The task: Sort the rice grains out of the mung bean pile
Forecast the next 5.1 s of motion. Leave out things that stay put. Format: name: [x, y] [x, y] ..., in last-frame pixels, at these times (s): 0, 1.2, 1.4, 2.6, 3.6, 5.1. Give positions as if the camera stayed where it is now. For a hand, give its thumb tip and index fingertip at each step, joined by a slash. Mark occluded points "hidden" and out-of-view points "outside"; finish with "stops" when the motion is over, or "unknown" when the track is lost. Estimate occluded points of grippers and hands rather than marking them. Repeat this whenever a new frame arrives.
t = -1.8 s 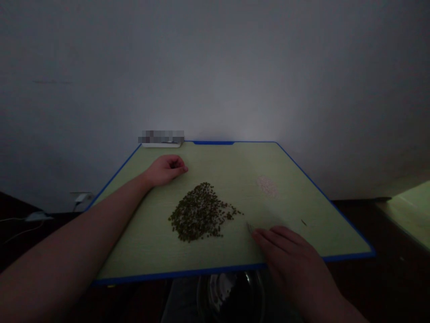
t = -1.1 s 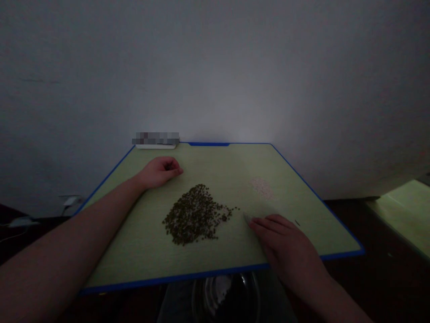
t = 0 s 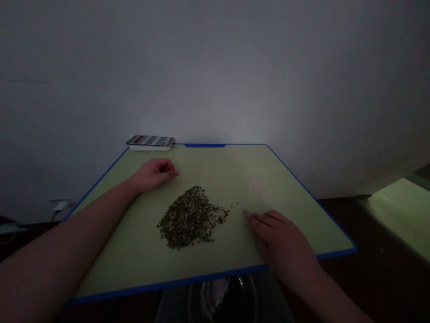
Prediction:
clear plastic protractor: [247, 215] [251, 204] [246, 204] [248, 188] [260, 170] [236, 189]
right hand: [256, 229]/[245, 218] [260, 215]/[247, 208] [257, 216]/[244, 208] [257, 193]/[247, 188] [262, 177]/[269, 172] [245, 189]/[234, 182]

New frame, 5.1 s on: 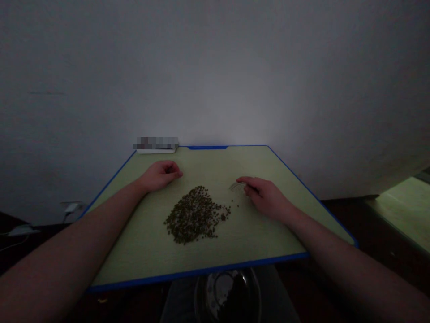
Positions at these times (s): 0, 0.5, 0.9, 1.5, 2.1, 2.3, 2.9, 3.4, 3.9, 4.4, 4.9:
clear plastic protractor: [238, 188] [237, 198] [236, 202] [239, 207] [235, 207] [237, 209] [237, 211] [238, 204] [239, 203] [237, 197] [246, 193]
right hand: [247, 188]/[236, 181] [247, 194]/[232, 193] [246, 196]/[232, 197] [250, 205]/[234, 198] [246, 203]/[230, 201] [249, 206]/[232, 203] [249, 209]/[233, 203] [250, 204]/[237, 196] [250, 204]/[238, 194] [246, 198]/[235, 190] [255, 192]/[245, 186]

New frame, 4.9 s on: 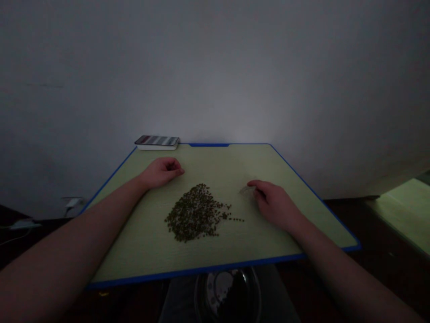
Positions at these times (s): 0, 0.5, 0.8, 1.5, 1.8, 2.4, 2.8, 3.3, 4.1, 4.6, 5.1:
clear plastic protractor: [248, 192] [239, 199] [241, 199] [235, 200] [238, 207] [236, 210] [236, 215] [239, 243] [226, 241] [242, 216] [226, 224]
right hand: [257, 191]/[247, 185] [250, 198]/[238, 193] [251, 197]/[240, 191] [244, 197]/[231, 193] [246, 202]/[234, 200] [246, 206]/[232, 203] [245, 211]/[230, 209] [247, 236]/[234, 238] [238, 237]/[220, 233] [252, 213]/[240, 207] [234, 219]/[219, 216]

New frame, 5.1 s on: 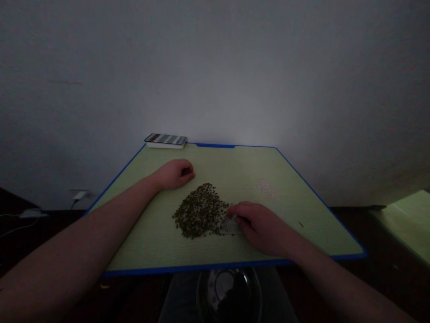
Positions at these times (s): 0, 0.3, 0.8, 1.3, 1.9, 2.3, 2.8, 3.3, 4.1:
clear plastic protractor: [232, 224] [233, 225] [227, 231] [231, 241] [236, 259] [214, 255] [240, 237] [249, 224] [245, 226]
right hand: [240, 219]/[225, 216] [241, 220]/[226, 216] [238, 224]/[221, 221] [241, 232]/[224, 228] [248, 255]/[231, 252] [223, 277]/[210, 270] [257, 255]/[238, 247] [265, 234]/[254, 231] [264, 236]/[250, 232]

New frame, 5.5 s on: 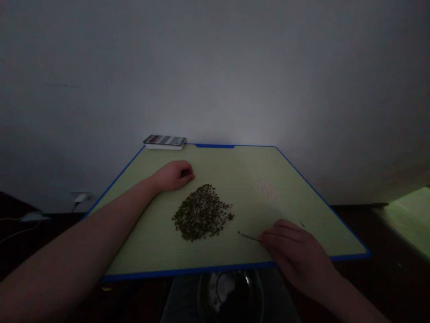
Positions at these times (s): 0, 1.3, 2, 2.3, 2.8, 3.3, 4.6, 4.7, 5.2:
clear plastic protractor: [251, 238] [275, 223] [247, 204] [233, 231] [239, 225] [235, 224] [246, 221] [243, 223] [246, 214]
right hand: [271, 244]/[257, 244] [285, 224]/[282, 218] [256, 204]/[253, 197] [243, 234]/[239, 231] [248, 229]/[246, 228] [245, 227]/[244, 228] [255, 224]/[255, 225] [251, 226]/[253, 227] [254, 215]/[256, 218]

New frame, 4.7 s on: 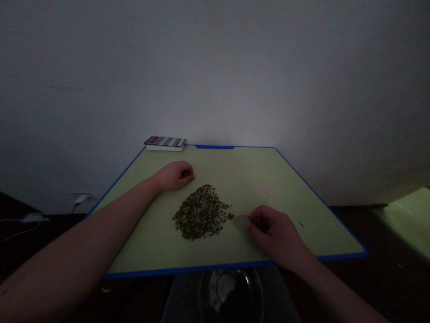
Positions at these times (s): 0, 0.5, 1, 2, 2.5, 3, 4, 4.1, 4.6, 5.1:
clear plastic protractor: [242, 223] [246, 214] [258, 200] [239, 210] [241, 211] [255, 205] [248, 210] [245, 210] [239, 204] [260, 193]
right hand: [250, 226]/[252, 227] [253, 215]/[255, 218] [264, 203]/[266, 205] [249, 211]/[248, 212] [249, 212]/[249, 214] [263, 206]/[265, 208] [256, 211]/[256, 211] [253, 212]/[253, 212] [247, 206]/[247, 207] [265, 193]/[268, 196]

